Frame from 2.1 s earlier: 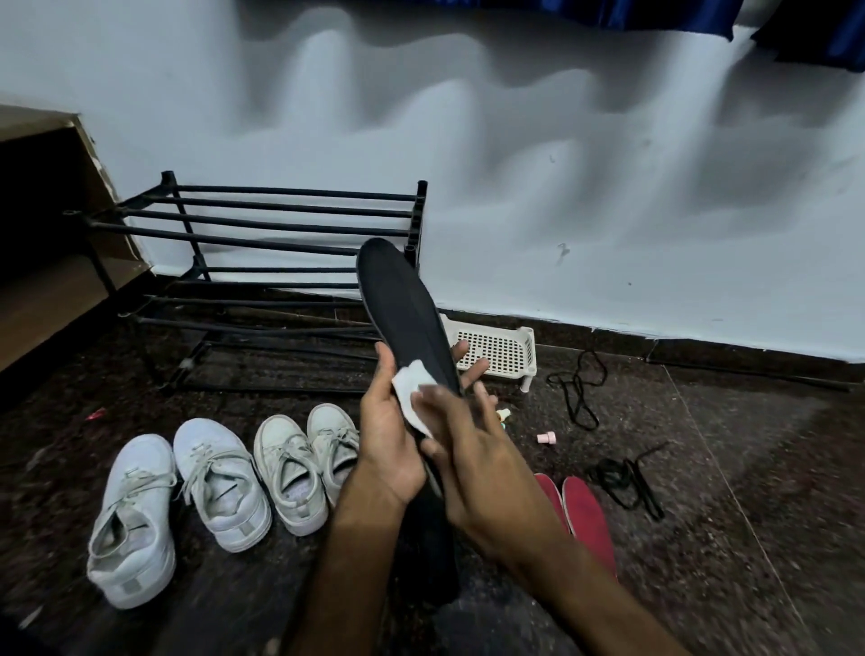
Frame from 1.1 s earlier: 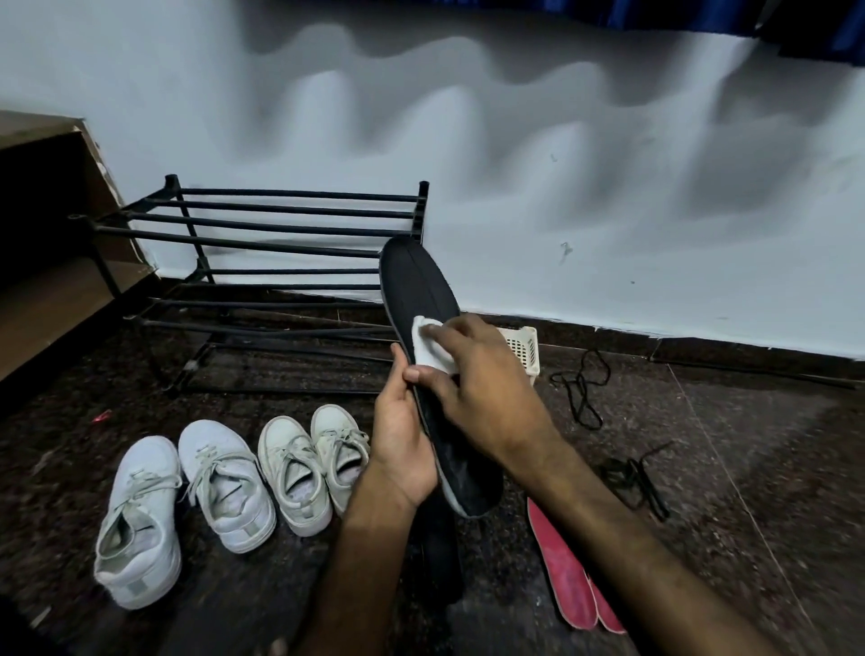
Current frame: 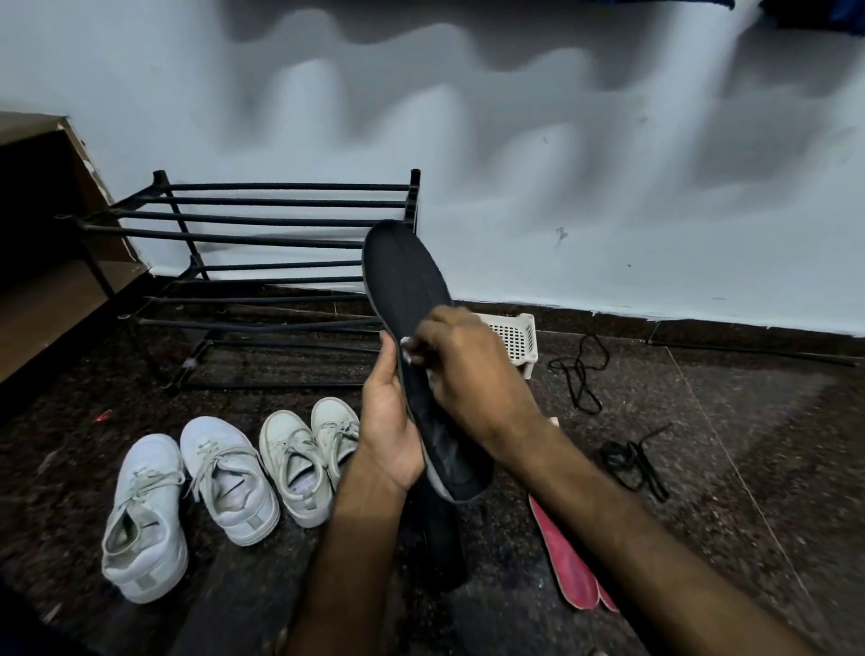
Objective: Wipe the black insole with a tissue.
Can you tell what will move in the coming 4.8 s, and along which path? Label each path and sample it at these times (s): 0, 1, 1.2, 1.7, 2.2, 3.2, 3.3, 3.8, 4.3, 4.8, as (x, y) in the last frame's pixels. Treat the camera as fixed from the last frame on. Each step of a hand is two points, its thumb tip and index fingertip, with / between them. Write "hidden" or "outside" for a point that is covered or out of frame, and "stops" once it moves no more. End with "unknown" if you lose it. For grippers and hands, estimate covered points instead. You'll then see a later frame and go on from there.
black insole: (422, 358) (380, 344) (361, 347) (382, 342) (397, 334) (403, 328) (384, 322) (376, 326) (438, 357) (468, 443)
white tissue: (409, 346) (394, 356) (390, 406) (393, 394) (376, 349) (400, 312) (395, 365) (367, 358) (450, 235) (594, 419)
left hand: (399, 331)/(454, 326) (350, 321)/(437, 311) (327, 331)/(397, 308) (347, 329)/(421, 312) (365, 322)/(432, 318) (378, 319)/(439, 313) (358, 315)/(432, 308) (365, 314)/(415, 311) (421, 343)/(465, 335) (470, 433)/(471, 432)
right hand: (437, 361)/(415, 354) (422, 367)/(405, 363) (420, 422)/(391, 407) (420, 424)/(400, 412) (420, 368)/(387, 359) (433, 330)/(414, 318) (438, 390)/(411, 377) (411, 370)/(379, 364) (481, 257)/(458, 237) (618, 400)/(590, 399)

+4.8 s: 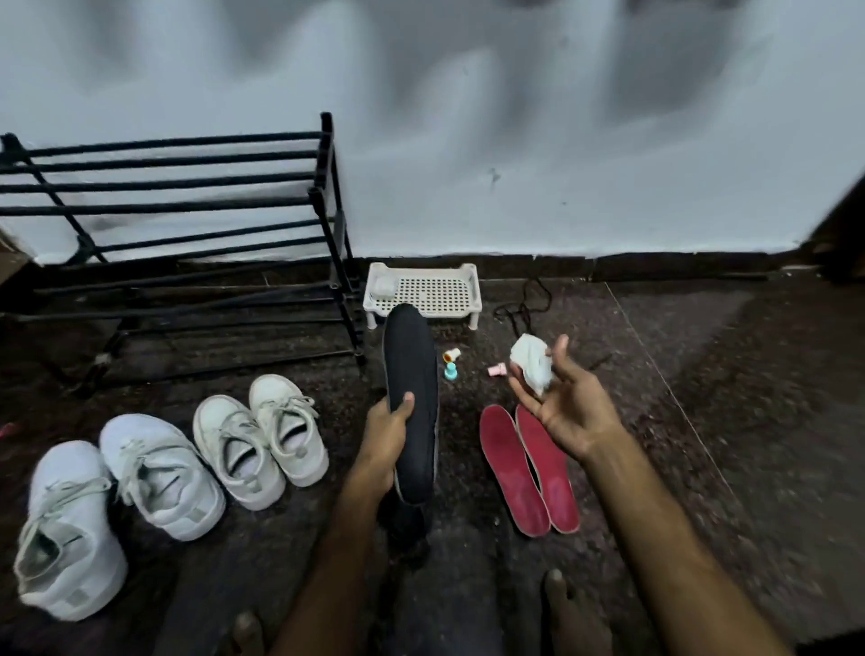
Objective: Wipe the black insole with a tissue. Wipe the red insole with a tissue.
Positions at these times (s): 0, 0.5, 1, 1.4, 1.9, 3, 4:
black insole: (412, 403) (437, 452) (431, 471) stops
white tissue: (531, 363) (536, 474) (539, 475) (554, 477) (527, 382) (389, 394) (362, 376)
red insole: (512, 468) (512, 468) (512, 468) (516, 470) (475, 376) (375, 322) (333, 304)
left hand: (413, 393)/(415, 392) (441, 469)/(421, 458) (495, 457)/(467, 447) (513, 481)/(497, 480) (472, 385)/(473, 386) (338, 313)/(428, 296) (301, 290)/(393, 273)
right hand: (552, 341)/(526, 343) (525, 478)/(536, 468) (545, 475)/(548, 469) (560, 478)/(555, 466) (513, 396)/(516, 368) (416, 406)/(378, 404) (393, 368)/(359, 358)

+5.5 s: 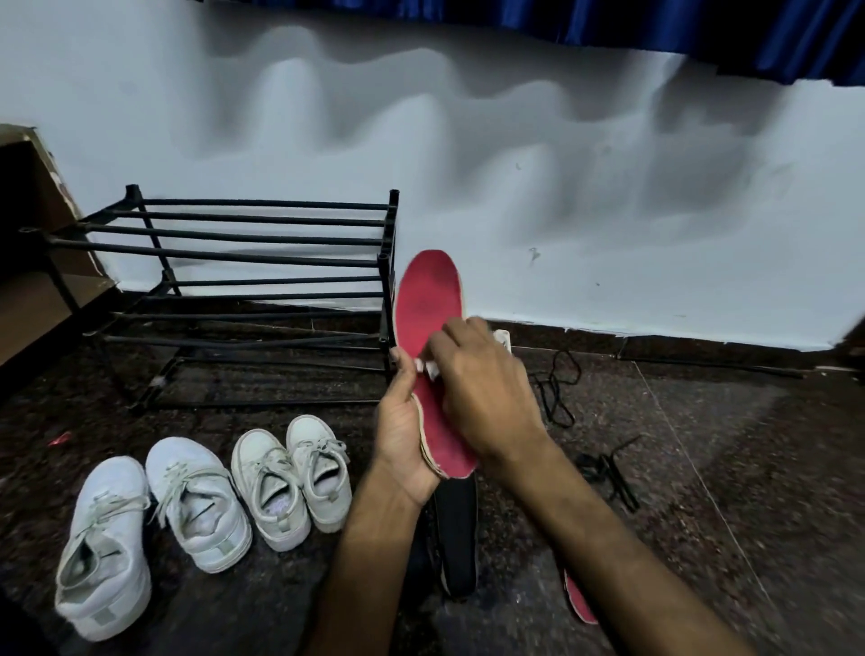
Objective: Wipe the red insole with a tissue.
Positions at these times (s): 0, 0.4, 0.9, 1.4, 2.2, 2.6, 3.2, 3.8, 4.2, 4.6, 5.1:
white tissue: (427, 367) (434, 392) (426, 395) (432, 434) (422, 417) (426, 396) (431, 367) (431, 334) (488, 446) (471, 374) (550, 428)
red insole: (432, 360) (413, 351) (398, 342) (373, 342) (387, 333) (403, 349) (435, 354) (447, 348) (407, 343) (467, 367) (492, 401)
left hand: (406, 347)/(463, 337) (389, 350)/(444, 341) (371, 340)/(426, 332) (340, 344)/(396, 326) (359, 339)/(415, 326) (372, 348)/(433, 336) (403, 352)/(450, 348) (416, 346)/(455, 338) (371, 341)/(406, 322) (420, 352)/(479, 353) (440, 383)/(487, 379)
right hand: (441, 371)/(438, 365) (451, 397)/(442, 387) (450, 402)/(431, 393) (446, 433)/(419, 438) (421, 409)/(398, 394) (441, 424)/(432, 418) (446, 369)/(439, 364) (442, 335)/(448, 338) (489, 453)/(484, 445) (488, 384)/(467, 363) (537, 434)/(530, 413)

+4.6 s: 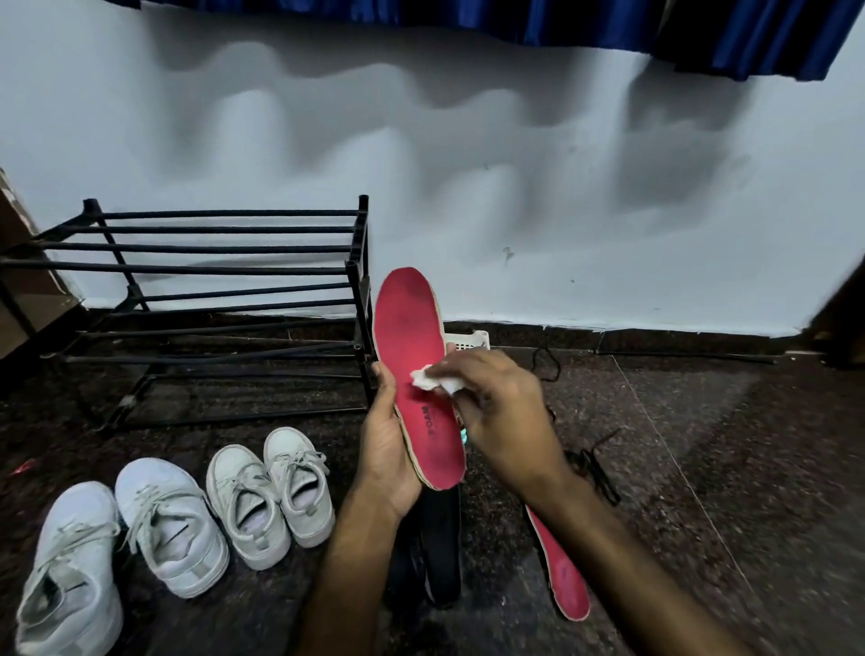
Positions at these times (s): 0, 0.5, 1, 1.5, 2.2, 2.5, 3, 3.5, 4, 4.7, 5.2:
white tissue: (435, 381) (519, 430) (587, 485) (589, 524) (591, 572) (541, 505) (461, 426) (410, 397) (401, 445) (383, 425) (373, 428)
red insole: (418, 377) (452, 409) (521, 496) (525, 503) (491, 540) stops
red insole: (561, 563) (561, 563) (561, 563) (561, 563) (565, 537) (503, 470) (404, 401) (397, 372) (350, 364) (333, 358) (357, 361)
left hand: (385, 361)/(446, 358) (410, 390)/(459, 383) (495, 513)/(498, 508) (498, 526)/(484, 510) (513, 545)/(509, 529) (480, 453)/(524, 474) (366, 367)/(442, 374) (356, 350)/(437, 365) (306, 342)/(394, 341) (276, 328)/(369, 332) (302, 332)/(390, 332)
right hand: (453, 390)/(430, 370) (506, 437)/(499, 416) (591, 478)/(579, 474) (592, 561)/(588, 558) (562, 565)/(576, 574) (513, 501)/(522, 499) (460, 408)/(448, 402) (422, 410)/(411, 375) (411, 455)/(388, 428) (379, 440)/(358, 422) (381, 427)/(373, 422)

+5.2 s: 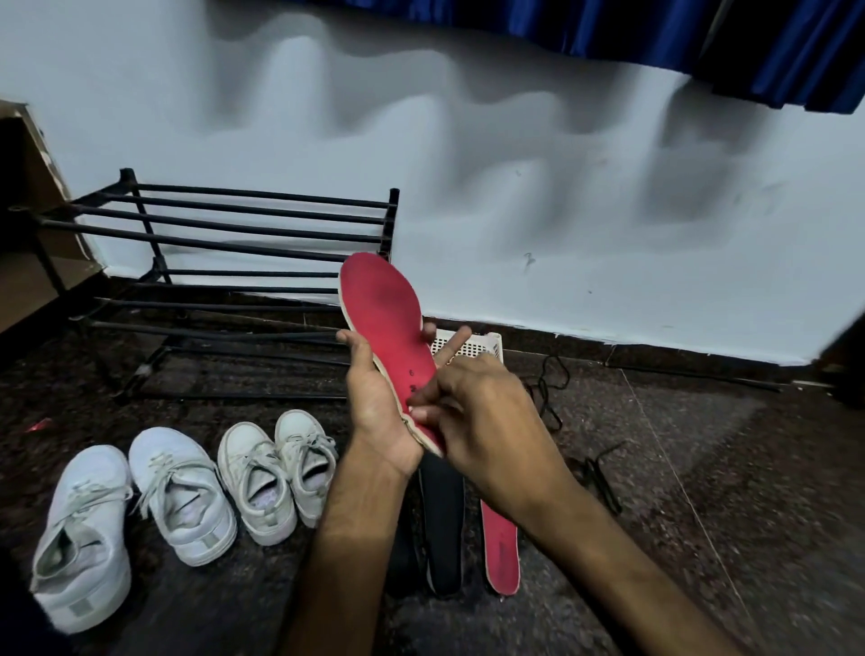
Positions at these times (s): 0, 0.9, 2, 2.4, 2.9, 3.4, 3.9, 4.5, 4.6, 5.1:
white tissue: (411, 414) (424, 357) (422, 381) (429, 325) (418, 384) (423, 335) (455, 305) (456, 414) (457, 351) (501, 482)
red insole: (396, 349) (419, 339) (388, 313) (419, 321) (410, 331) (431, 330) (469, 353) (444, 361) (471, 354) (435, 347)
left hand: (346, 316)/(432, 323) (376, 314)/(458, 312) (335, 298)/(431, 288) (372, 302)/(460, 289) (375, 314)/(461, 316) (394, 311)/(474, 310) (436, 333)/(499, 324) (406, 332)/(478, 332) (441, 324)/(497, 334) (391, 324)/(447, 306)
right hand: (419, 414)/(412, 408) (439, 366)/(438, 352) (447, 403)/(434, 384) (453, 335)/(445, 314) (439, 401)/(429, 395) (433, 346)/(419, 332) (470, 313)/(454, 288) (460, 432)/(450, 421) (466, 374)/(460, 363) (488, 479)/(475, 466)

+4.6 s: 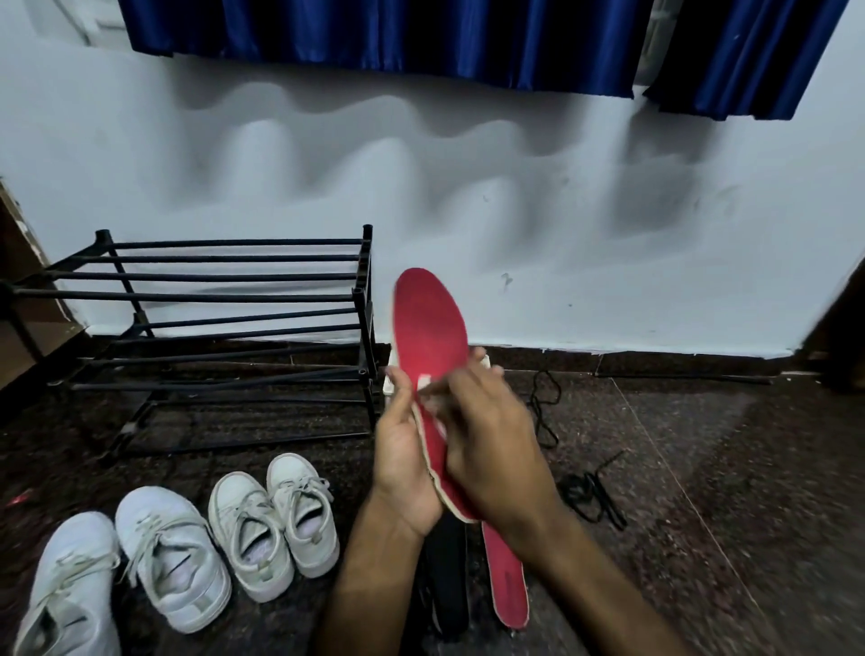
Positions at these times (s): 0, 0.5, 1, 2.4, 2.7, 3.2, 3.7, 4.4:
white tissue: (426, 385) (483, 514) (601, 484) (535, 496) (493, 482) (479, 477) (470, 426) (425, 363)
red insole: (437, 390) (403, 384) (525, 484) (560, 583) (560, 583) (560, 583) (560, 583) hidden
left hand: (409, 360)/(468, 363) (362, 363)/(417, 340) (494, 453)/(525, 473) (525, 473)/(524, 476) (474, 455)/(472, 463) (462, 460)/(469, 466) (448, 414)/(449, 417) (400, 398)/(402, 374)
right hand: (437, 408)/(429, 398) (470, 513)/(455, 501) (608, 475)/(598, 464) (540, 488)/(529, 490) (503, 455)/(490, 477) (490, 454)/(482, 477) (475, 431)/(475, 427) (430, 360)/(433, 361)

